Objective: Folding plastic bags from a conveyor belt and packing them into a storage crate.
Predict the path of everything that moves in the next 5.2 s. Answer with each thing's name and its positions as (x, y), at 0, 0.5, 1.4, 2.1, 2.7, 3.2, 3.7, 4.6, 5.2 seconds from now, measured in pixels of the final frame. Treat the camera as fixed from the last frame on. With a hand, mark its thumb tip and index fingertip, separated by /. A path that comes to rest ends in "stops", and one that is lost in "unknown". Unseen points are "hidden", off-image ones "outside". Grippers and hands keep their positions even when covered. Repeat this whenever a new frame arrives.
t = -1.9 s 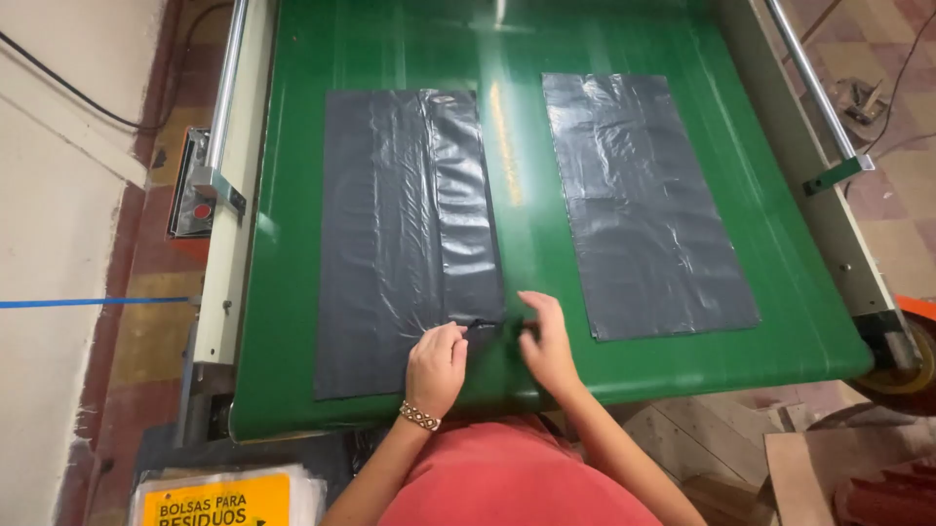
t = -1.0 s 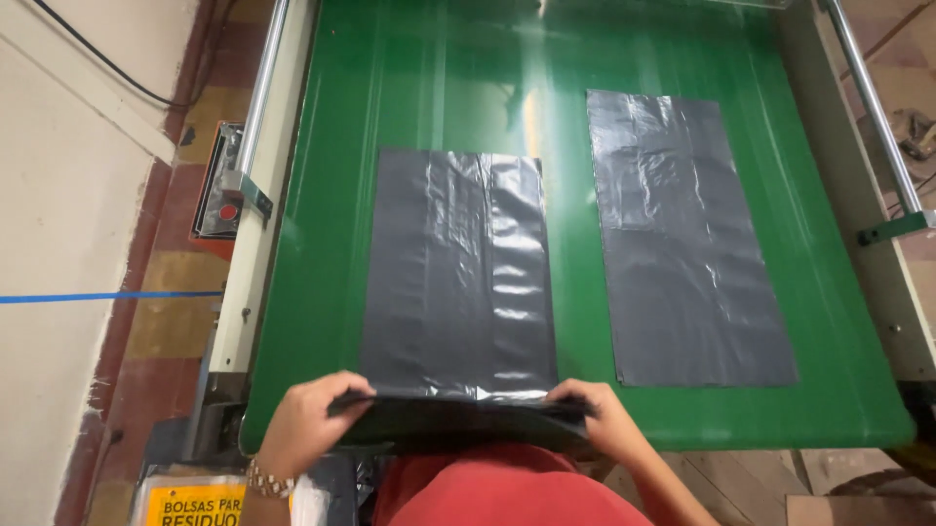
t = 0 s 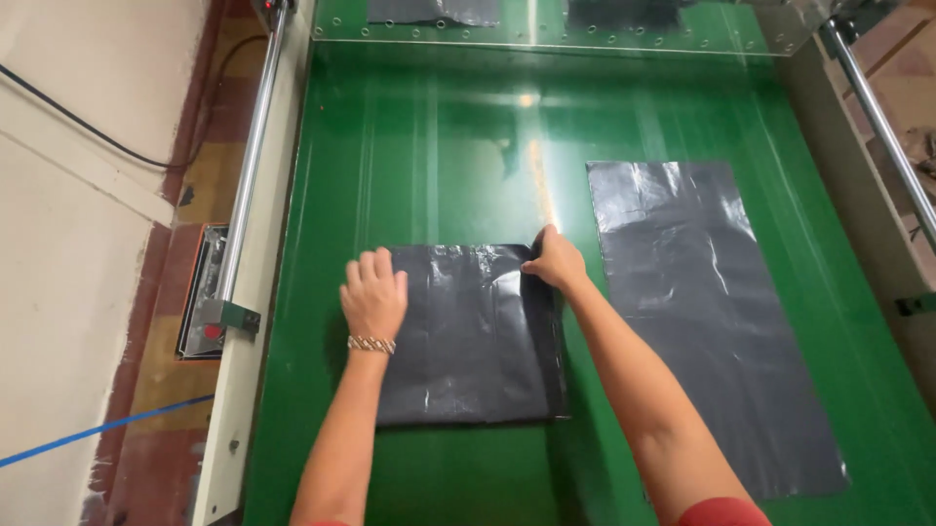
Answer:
black plastic bag: (468, 336) (459, 366) (459, 382) (490, 391) (480, 405) (463, 404) stops
black plastic bag: (705, 319) (705, 319) (705, 319) (705, 319) (668, 315) (679, 320) (682, 411) (634, 430) (661, 389)
left hand: (402, 278)/(384, 255) (334, 317)/(388, 325) (404, 449)/(398, 450) (462, 387)/(445, 391) (494, 407)/(479, 379) (705, 517)/(690, 460) (644, 512)/(636, 496) (579, 365)/(571, 353) (609, 337)/(610, 328)
right hand: (523, 269)/(540, 244) (548, 386)/(540, 383) (500, 457)/(476, 424) (517, 425)/(513, 422) (792, 451)/(845, 455) (828, 434)/(848, 421) outside/(843, 497) (682, 349)/(695, 312) (773, 340)/(773, 326)

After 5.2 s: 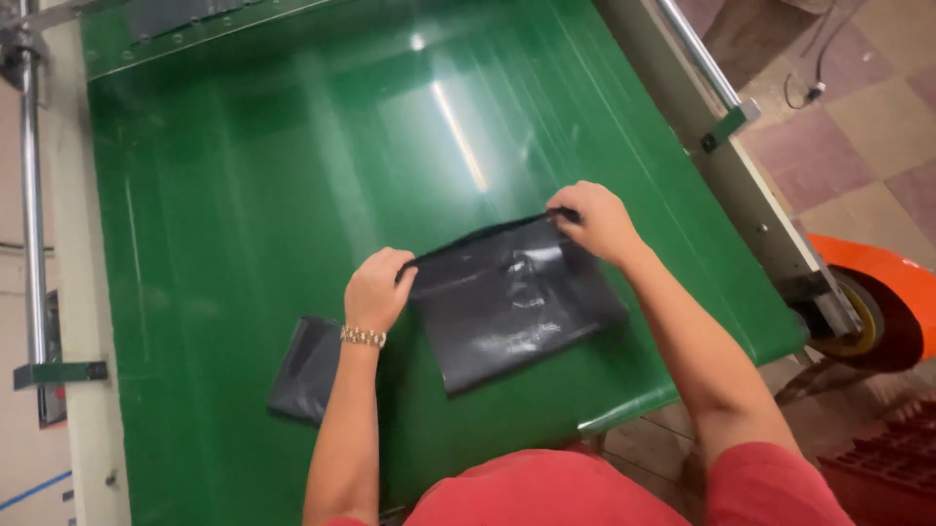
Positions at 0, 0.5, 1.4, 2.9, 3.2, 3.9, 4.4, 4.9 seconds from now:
black plastic bag: (512, 297) (516, 296) (517, 298) (542, 293) (552, 296) (391, 336) (345, 351) (379, 388)
left hand: (413, 268)/(411, 259) (453, 350)/(453, 354) (461, 359)/(460, 366) (495, 274)/(484, 283) (519, 284)/(493, 279) (334, 351)/(316, 355) (309, 341)/(282, 338) (354, 387)/(339, 378)
right hand: (557, 221)/(551, 208) (595, 306)/(595, 308) (535, 324)/(522, 283) (565, 310)/(558, 311) (571, 309)/(567, 310) (403, 365)/(413, 337) (342, 372)/(363, 353) (367, 416)/(380, 349)

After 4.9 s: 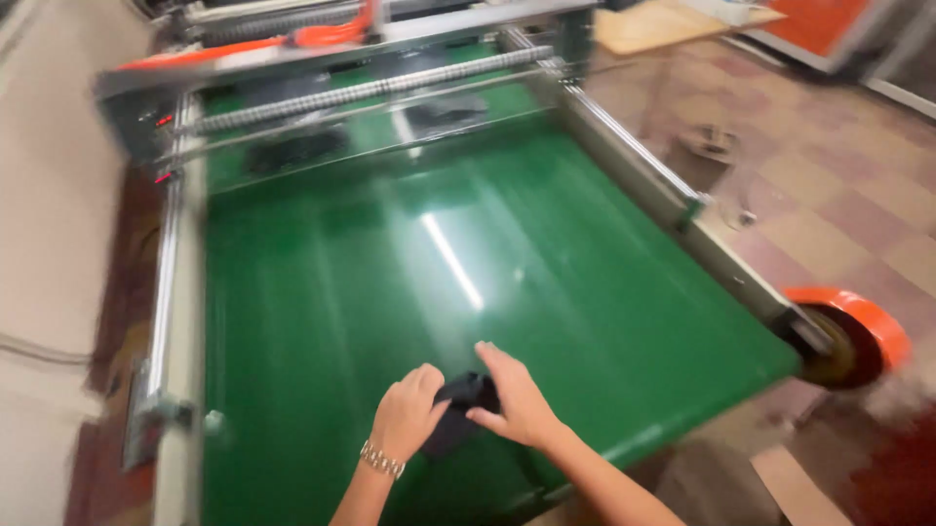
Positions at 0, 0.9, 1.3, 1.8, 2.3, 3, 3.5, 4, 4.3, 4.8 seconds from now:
black plastic bag: (462, 409) outside outside outside outside outside hidden hidden hidden hidden
black plastic bag: hidden hidden hidden hidden hidden hidden (233, 337) (233, 337) (233, 337) (230, 486)
left hand: (446, 400)/(437, 389) outside outside outside outside outside outside outside/(461, 517) (438, 479)/(416, 447) (468, 524)/(436, 466)
right hand: (468, 413)/(480, 351) outside outside outside outside outside outside (508, 495)/(499, 474) (484, 458)/(481, 436) (460, 444)/(457, 426)

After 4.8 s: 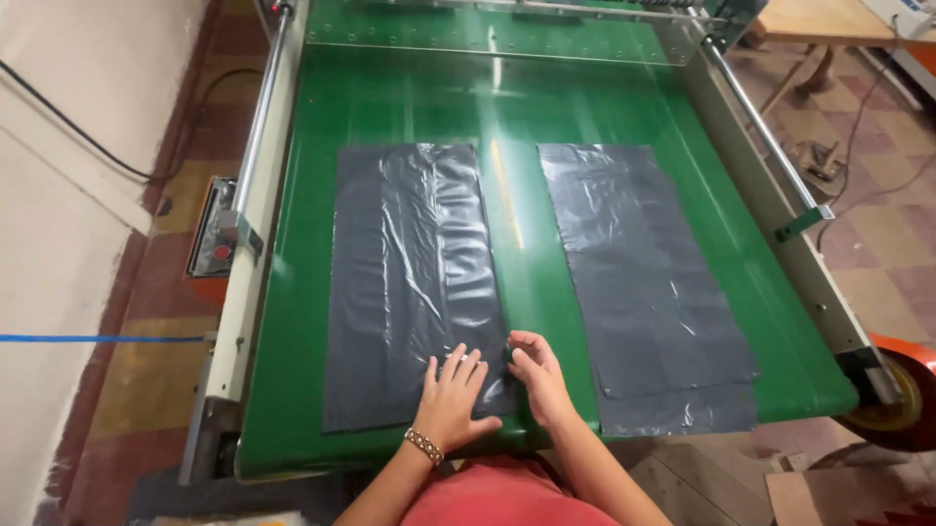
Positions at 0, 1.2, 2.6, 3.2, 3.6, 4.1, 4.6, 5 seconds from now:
black plastic bag: (414, 281) (459, 280) (441, 259) (448, 302) (452, 308) (446, 305) (460, 320) (467, 323)
left hand: (498, 423)/(485, 365) (375, 398)/(375, 393) (342, 233)/(392, 245) (368, 297)/(342, 277) (452, 320)/(444, 283) (387, 345)/(379, 344) (427, 301)/(422, 305) (471, 311)/(459, 285)
right hand: (515, 352)/(514, 337) (540, 404)/(531, 384) (502, 263)/(501, 256) (507, 339)/(507, 331) (435, 320)/(451, 279) (418, 369)/(412, 318) (482, 342)/(476, 335) (640, 356)/(635, 353)

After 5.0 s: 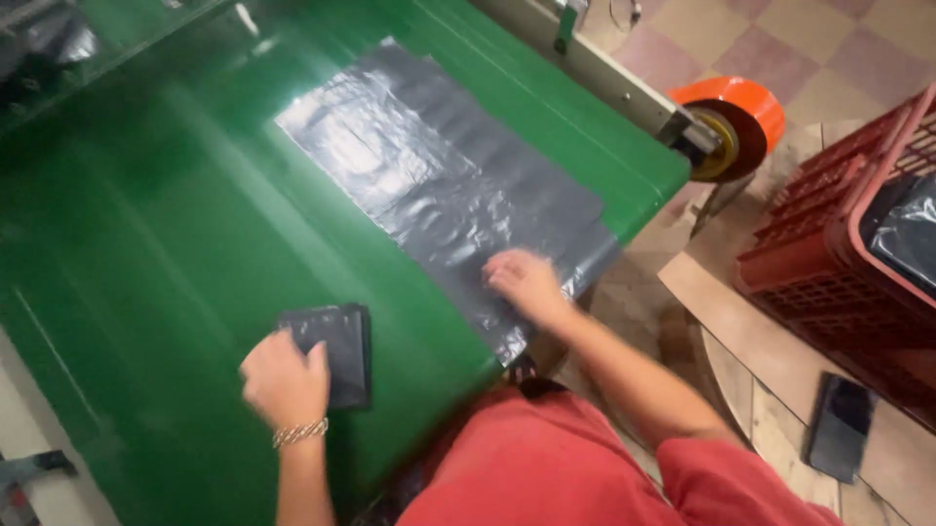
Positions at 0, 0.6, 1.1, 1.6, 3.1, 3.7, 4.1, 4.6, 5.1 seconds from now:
black plastic bag: (331, 355) (313, 368) stops
black plastic bag: (446, 197) (460, 186) (468, 173) (466, 178) (450, 167) (414, 176) (399, 175) (398, 161) (417, 202)
left hand: (319, 349)/(287, 337) (564, 286)/(532, 252) (536, 280)/(528, 255) (551, 284)/(528, 254) (469, 288)/(474, 273) (324, 169)/(345, 187) (330, 169)/(312, 177) (359, 162)/(366, 169) (307, 231)/(328, 222)
right hand: (492, 276)/(487, 275) (569, 199)/(580, 202) (583, 191)/(584, 184) (569, 188)/(573, 192) (563, 160)/(562, 125) (454, 70)/(452, 96) (430, 131)/(449, 91) (415, 101)/(416, 95) (468, 141)/(469, 130)

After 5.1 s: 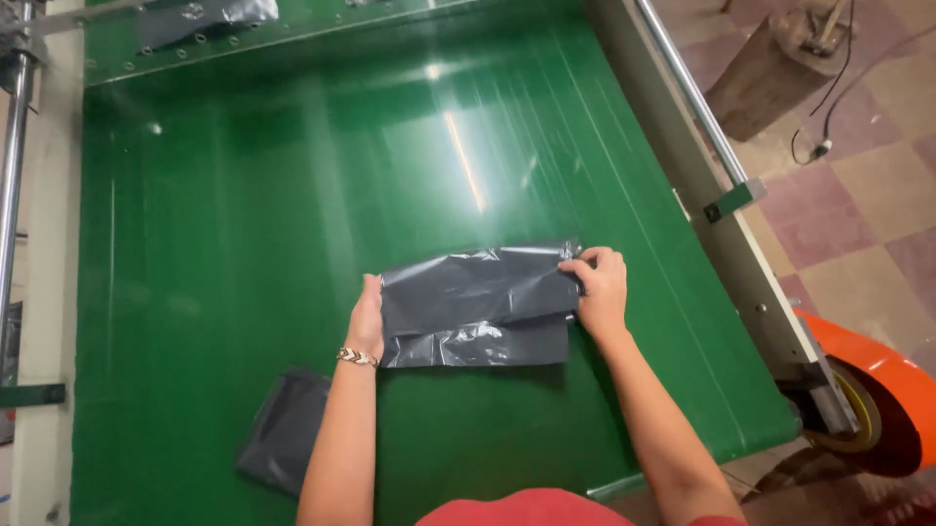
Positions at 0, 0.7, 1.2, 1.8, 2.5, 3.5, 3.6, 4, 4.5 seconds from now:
black plastic bag: (477, 304) (484, 287) (487, 294) (508, 304) (551, 308) (303, 424) (305, 421) (318, 411) (305, 406)
left hand: (360, 279)/(386, 275) (394, 301)/(400, 289) (431, 351)/(427, 327) (456, 370)/(451, 375) (519, 289)/(503, 293) (261, 402)/(244, 404) (260, 396)/(250, 403) (264, 380)/(276, 377) (274, 367)/(281, 365)
right hand: (558, 278)/(564, 269) (558, 255)/(559, 237) (574, 312)/(561, 287) (521, 378)/(492, 339) (581, 320)/(562, 321) (328, 428)/(337, 394) (332, 423)/(344, 393) (340, 408)/(351, 382) (326, 411)/(335, 389)

